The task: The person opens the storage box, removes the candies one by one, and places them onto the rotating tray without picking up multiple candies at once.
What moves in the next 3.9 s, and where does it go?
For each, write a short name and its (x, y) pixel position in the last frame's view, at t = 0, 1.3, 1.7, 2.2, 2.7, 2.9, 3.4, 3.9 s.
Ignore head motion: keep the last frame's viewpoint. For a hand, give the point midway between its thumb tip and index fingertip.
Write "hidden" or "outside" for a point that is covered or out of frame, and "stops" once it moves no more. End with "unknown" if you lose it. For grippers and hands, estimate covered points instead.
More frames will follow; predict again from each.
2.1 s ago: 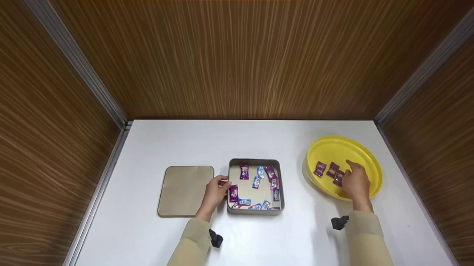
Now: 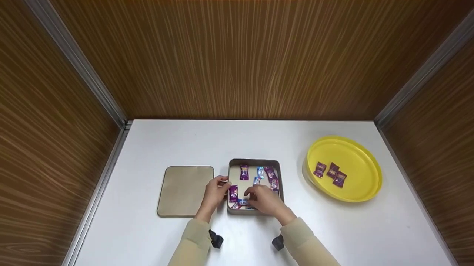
blue wrapped candy: (244, 202) (243, 201) (243, 201) (243, 201) (244, 201) (247, 199) (260, 192) (279, 187)
right hand: (250, 197) (246, 199) (249, 200) (250, 200) (250, 198) (251, 195) (266, 190) (285, 186)

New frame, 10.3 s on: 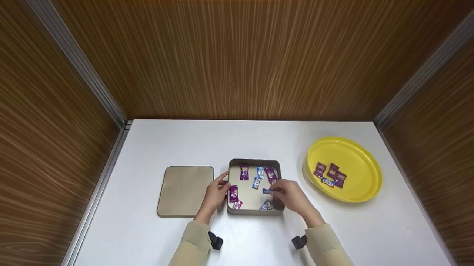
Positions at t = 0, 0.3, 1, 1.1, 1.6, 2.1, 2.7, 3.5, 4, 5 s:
blue wrapped candy: (268, 191) (288, 181) (342, 171) (348, 170) (351, 171) (345, 173) stops
right hand: (274, 190) (295, 181) (350, 170) (355, 170) (357, 170) (353, 172) (320, 169) (267, 187) (258, 188) (259, 189)

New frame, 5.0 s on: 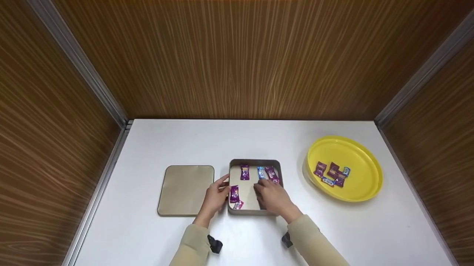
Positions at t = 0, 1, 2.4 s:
blue wrapped candy: (260, 183) (261, 193) (269, 184)
right hand: (259, 189) (260, 193) (273, 185)

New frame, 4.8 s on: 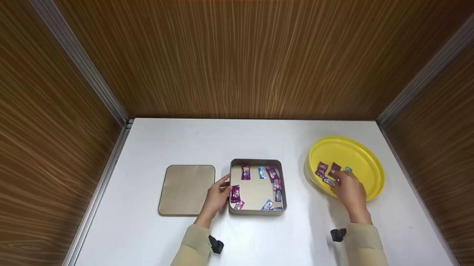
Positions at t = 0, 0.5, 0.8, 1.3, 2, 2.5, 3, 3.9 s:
right hand: (338, 177) (302, 175) (282, 184) (270, 196) stops

